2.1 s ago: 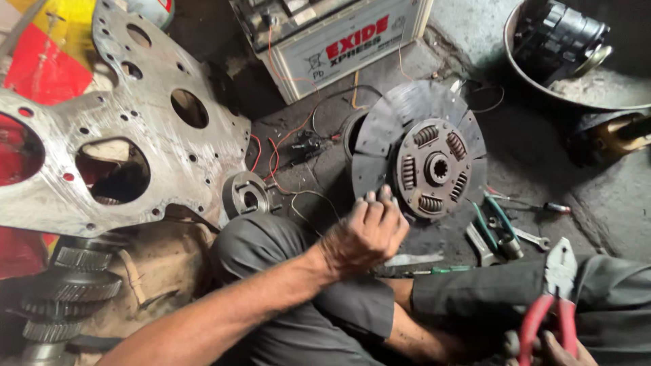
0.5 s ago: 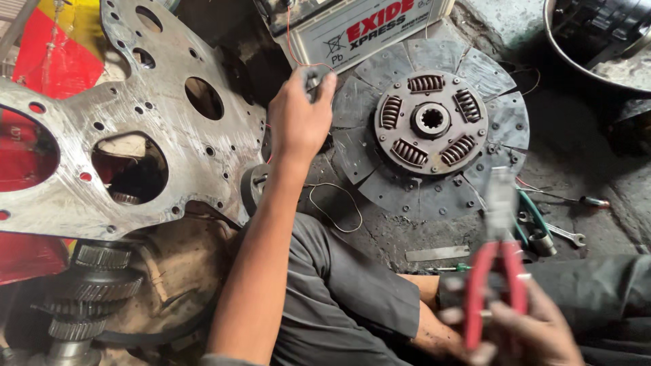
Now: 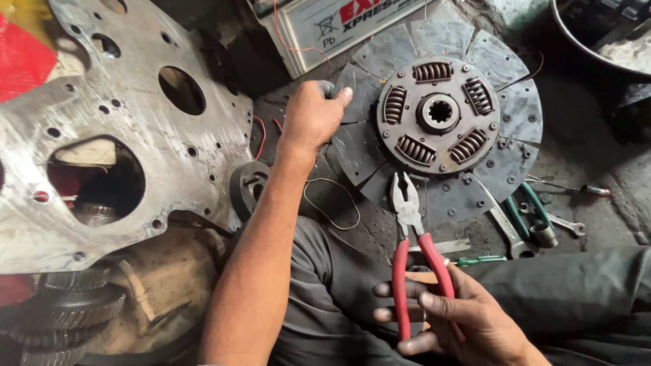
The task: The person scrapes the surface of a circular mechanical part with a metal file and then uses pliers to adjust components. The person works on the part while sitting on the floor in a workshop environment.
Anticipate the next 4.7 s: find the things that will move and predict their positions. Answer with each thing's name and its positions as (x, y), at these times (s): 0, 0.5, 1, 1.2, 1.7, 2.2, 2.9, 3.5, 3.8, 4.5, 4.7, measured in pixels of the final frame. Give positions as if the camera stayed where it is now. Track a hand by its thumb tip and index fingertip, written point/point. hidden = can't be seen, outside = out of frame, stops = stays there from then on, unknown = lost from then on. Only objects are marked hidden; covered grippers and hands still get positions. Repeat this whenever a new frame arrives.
round clutch disc with springs: (437, 118) (442, 117) (445, 121) (447, 121) (443, 130) (442, 131) (437, 124) (434, 122) (435, 124) (434, 121) (441, 120)
red-handled pliers: (415, 242) (425, 237) (421, 241) (420, 244) (416, 241) (435, 237) (442, 296) (421, 296) (379, 246) (399, 284) (430, 274)
left hand: (349, 92)/(335, 110) (354, 88)/(339, 109) (356, 89)/(343, 110) (359, 90)/(344, 113) (362, 86)/(350, 107) (361, 80)/(352, 101) (354, 77)/(350, 85) (348, 74)/(346, 80) (349, 77)/(346, 78) (342, 81)/(342, 90) (350, 86)/(344, 94)
right hand: (427, 298)/(406, 253) (460, 265)/(411, 278) (411, 271)/(417, 294) (406, 274)/(417, 295) (411, 288)/(412, 291) (461, 282)/(476, 271) (444, 341)/(449, 336) outside/(396, 310) (401, 311)/(340, 269) (415, 353)/(404, 291) (438, 339)/(435, 292)

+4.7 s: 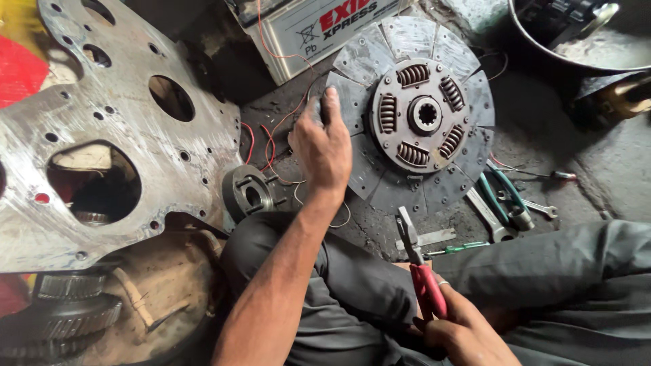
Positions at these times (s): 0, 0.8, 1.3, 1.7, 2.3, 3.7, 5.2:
round clutch disc with springs: (417, 116) (415, 124) (411, 125) (401, 99) (382, 78) (387, 83) (388, 84)
red-handled pliers: (419, 266) (470, 282) (468, 228) (455, 234) (454, 236) (413, 230) (407, 231)
left hand: (330, 88)/(324, 97) (350, 91)/(354, 111) (338, 91)/(340, 115) (305, 83)/(313, 98) (295, 82)/(302, 107) stops
right hand: (432, 328)/(425, 284) (472, 319)/(473, 285) (479, 265)/(475, 225) (471, 275)/(464, 230) (467, 288)/(467, 239) (430, 263)/(398, 242) (423, 259)/(391, 248)

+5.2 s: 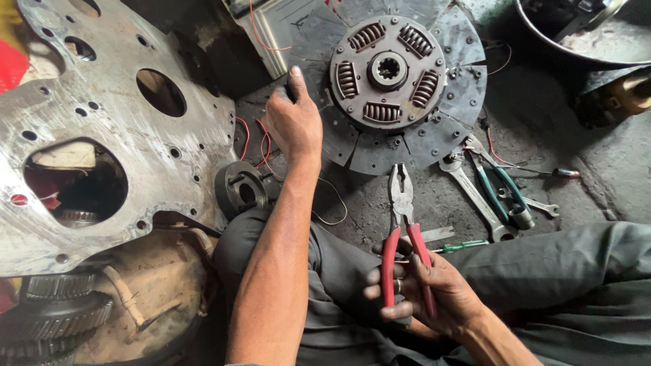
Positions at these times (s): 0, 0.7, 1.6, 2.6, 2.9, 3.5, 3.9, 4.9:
red-handled pliers: (404, 229) (405, 230) (410, 235) (470, 200) (466, 191) (470, 193) (470, 192) (476, 194)
right hand: (418, 257)/(387, 245) (413, 279)/(387, 242) (411, 274)/(393, 250) (473, 250)/(467, 205) (463, 233)/(459, 199) (463, 222)/(463, 210) (463, 220)/(459, 213) (473, 225)/(472, 221)

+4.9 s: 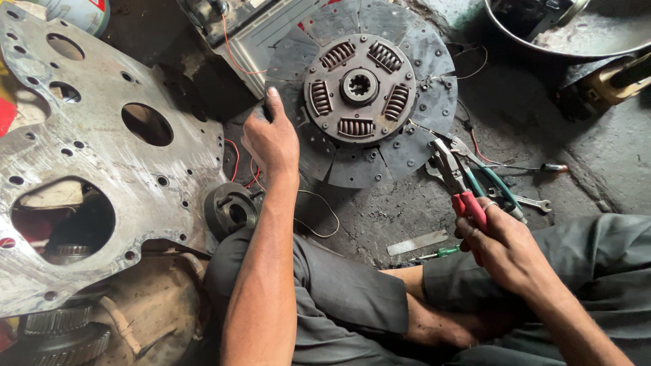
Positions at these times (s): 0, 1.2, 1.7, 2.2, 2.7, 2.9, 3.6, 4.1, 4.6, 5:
red-handled pliers: (461, 194) (455, 198) (440, 205) (443, 203) (442, 205) (441, 205) (448, 215) (452, 234) (427, 216) (422, 210)
right hand: (461, 225)/(460, 221) (451, 227)/(448, 227) (440, 236)/(440, 218) (431, 228)/(450, 225) (431, 233)/(448, 235) (432, 234)/(449, 233) (441, 242)/(461, 241) (453, 256)/(451, 245) (434, 229)/(430, 230) (430, 231)/(424, 235)

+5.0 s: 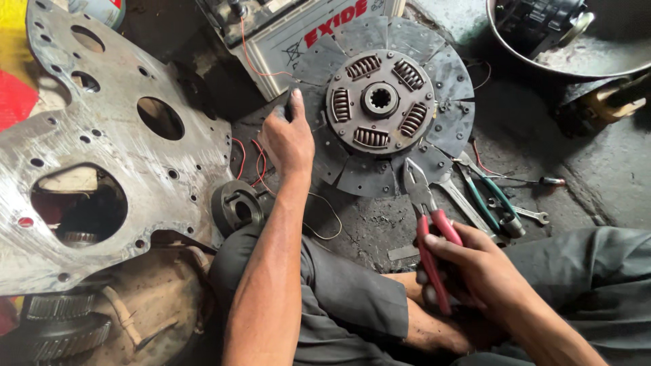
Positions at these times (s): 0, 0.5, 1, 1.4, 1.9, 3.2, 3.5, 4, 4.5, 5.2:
round clutch disc with springs: (380, 104) (383, 104) (386, 104) (384, 105) (386, 110) (384, 106) (385, 107) (392, 108) (390, 104) (392, 110)
red-handled pliers: (429, 216) (440, 204) (432, 184) (436, 188) (435, 172) (452, 165) (432, 259) (418, 216) (424, 218) (424, 218)
right hand: (436, 235)/(429, 240) (440, 223)/(424, 221) (426, 208)/(420, 218) (445, 216)/(434, 218) (437, 194)/(433, 183) (465, 199)/(473, 190) (458, 274)/(453, 258) (438, 233)/(424, 216) (430, 256)/(426, 249) (421, 280)/(407, 277)

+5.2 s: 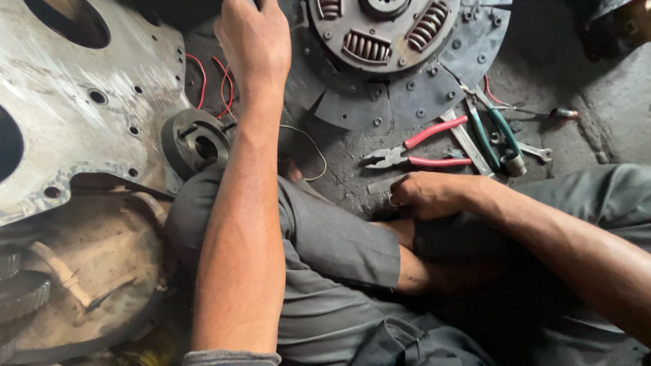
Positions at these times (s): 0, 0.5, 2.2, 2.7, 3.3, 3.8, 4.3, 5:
round clutch disc with springs: (387, 18) (391, 33) hidden hidden (384, 18) (407, 85) stops
right hand: (406, 219)/(391, 217) (419, 228)/(398, 216) (407, 292)/(405, 275) (429, 262)/(428, 243) (344, 248)/(337, 228) (390, 183)/(389, 154) (188, 242)/(179, 215) (333, 282)/(327, 266)

